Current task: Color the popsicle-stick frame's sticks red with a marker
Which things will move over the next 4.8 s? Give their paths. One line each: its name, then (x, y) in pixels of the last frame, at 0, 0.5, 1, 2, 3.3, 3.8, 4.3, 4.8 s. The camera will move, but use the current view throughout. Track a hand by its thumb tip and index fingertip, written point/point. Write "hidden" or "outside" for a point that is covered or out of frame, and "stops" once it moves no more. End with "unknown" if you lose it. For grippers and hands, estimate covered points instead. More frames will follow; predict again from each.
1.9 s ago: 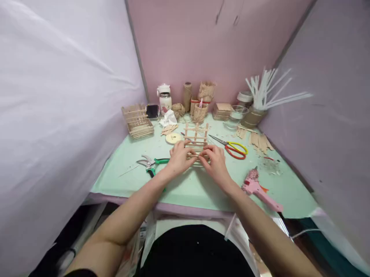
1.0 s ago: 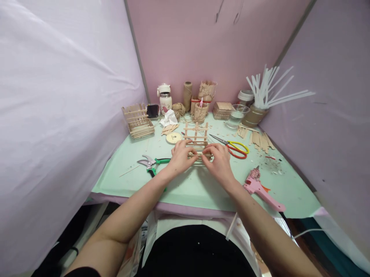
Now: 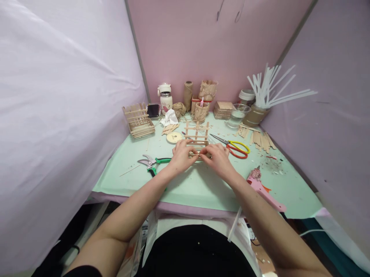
left hand: (197, 155)/(197, 156) (197, 157)/(197, 154) (193, 152)/(195, 156) (192, 152)/(195, 155) (192, 152)/(195, 153) (151, 151)/(150, 153) (166, 157)/(159, 145) (198, 155)/(200, 153)
right hand: (201, 153)/(200, 156) (201, 153)/(199, 155) (198, 153)/(196, 156) (202, 150)/(200, 154) (202, 150)/(198, 149) (246, 166)/(242, 163) (248, 174)/(243, 174) (238, 177)/(233, 176)

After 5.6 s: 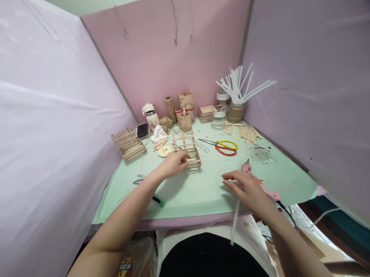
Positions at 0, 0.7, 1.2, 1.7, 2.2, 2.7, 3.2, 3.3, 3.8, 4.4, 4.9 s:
popsicle-stick basket frame: (187, 153) (188, 153) (188, 154) (186, 154) (186, 154) (186, 154) (185, 156) (186, 156) (192, 154) (192, 160) (192, 161)
left hand: (185, 163)/(190, 161) (185, 164)/(190, 161) (185, 164)/(190, 161) (181, 164)/(181, 151) (149, 169)/(154, 168) (180, 169)/(165, 148) (183, 157)/(170, 148) (182, 156)/(171, 149) (176, 153)/(177, 150) (179, 157)/(178, 153) (178, 158)/(176, 155)
right hand: (224, 180)/(222, 180) (225, 181)/(222, 181) (224, 181)/(222, 182) (225, 182)/(222, 182) (225, 180)/(224, 180) (204, 167)/(208, 150) (196, 170)/(198, 151) (197, 171)/(200, 152) (199, 184)/(204, 156) (197, 185)/(202, 160) (199, 174)/(204, 153)

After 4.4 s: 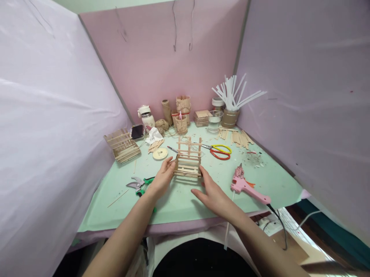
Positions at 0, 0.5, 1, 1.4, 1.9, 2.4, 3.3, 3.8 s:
popsicle-stick basket frame: (188, 163) (188, 164) (188, 159) (187, 164) (186, 167) (176, 165) (149, 167) (145, 170)
red and yellow scissors: (216, 150) (216, 150) (216, 150) (216, 150) (216, 150) (215, 149) (212, 151) (200, 177)
left hand: (175, 160)/(173, 156) (174, 162)/(171, 158) (169, 158)/(168, 156) (172, 167)/(173, 160) (177, 170)/(184, 167) (158, 167)/(174, 164) (128, 176)/(154, 162) (129, 177)/(153, 164)
right hand: (192, 188)/(197, 163) (195, 178)/(199, 156) (196, 176)/(199, 155) (198, 181)/(196, 160) (196, 182)/(194, 160) (216, 154)/(217, 147) (215, 158)/(216, 153) (198, 185)/(202, 176)

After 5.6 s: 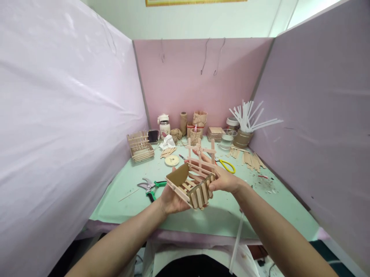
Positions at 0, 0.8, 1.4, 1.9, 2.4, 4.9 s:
popsicle-stick basket frame: (193, 179) (235, 145) (202, 166) (198, 169) stops
left hand: (182, 169)/(205, 179) (175, 173)/(173, 175) (205, 179)/(181, 152) (203, 185)/(183, 158) (199, 185)/(182, 160) unknown
right hand: (210, 188)/(192, 149) (256, 144)/(227, 138) (210, 171)/(207, 147) (209, 173)/(201, 153) (222, 172)/(219, 164) unknown

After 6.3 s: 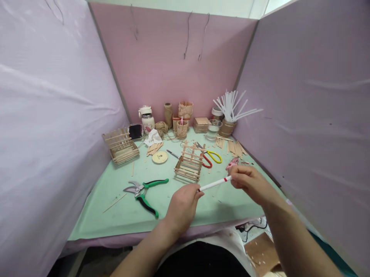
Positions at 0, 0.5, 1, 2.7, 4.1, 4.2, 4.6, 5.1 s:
white and red marker: (216, 183) (232, 191) (234, 177) (217, 185) (207, 189) (207, 190) (213, 190) (214, 190)
left hand: (200, 190)/(202, 192) (200, 207)/(192, 223) (173, 166)/(166, 166) (179, 180)/(174, 164) (182, 175)/(175, 165) (182, 176)/(174, 165) (183, 179)/(176, 165) (188, 181)/(179, 165)
right hand: (227, 177)/(232, 181) (238, 186)/(231, 193) (226, 172)/(225, 165) (212, 179)/(208, 172) (203, 184)/(197, 179) (203, 184)/(197, 180) (205, 183)/(202, 179) (207, 183)/(203, 179)

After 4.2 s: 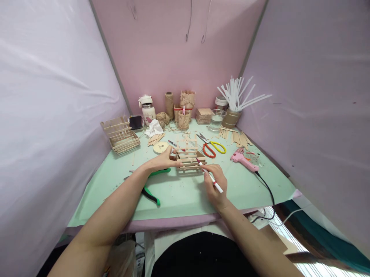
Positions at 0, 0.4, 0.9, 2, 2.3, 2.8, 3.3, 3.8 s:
popsicle-stick basket frame: (190, 155) (191, 156) (191, 157) (185, 148) (186, 149) (188, 149) (187, 148) (175, 147)
white and red marker: (211, 178) (217, 178) (218, 178) (220, 168) (210, 169) (208, 168) (217, 171) (222, 153)
left hand: (184, 165)/(176, 154) (185, 168)/(178, 154) (190, 169)/(181, 154) (177, 148)/(169, 147) (179, 149)/(170, 147) (181, 150)/(171, 147) (179, 149)/(170, 146) (157, 138)/(174, 141)
right hand: (206, 173)/(200, 168) (208, 171)/(205, 167) (211, 171)/(207, 167) (212, 160)/(208, 155) (204, 162)/(200, 154) (202, 163)/(197, 154) (208, 163)/(204, 155) (208, 147)/(202, 147)

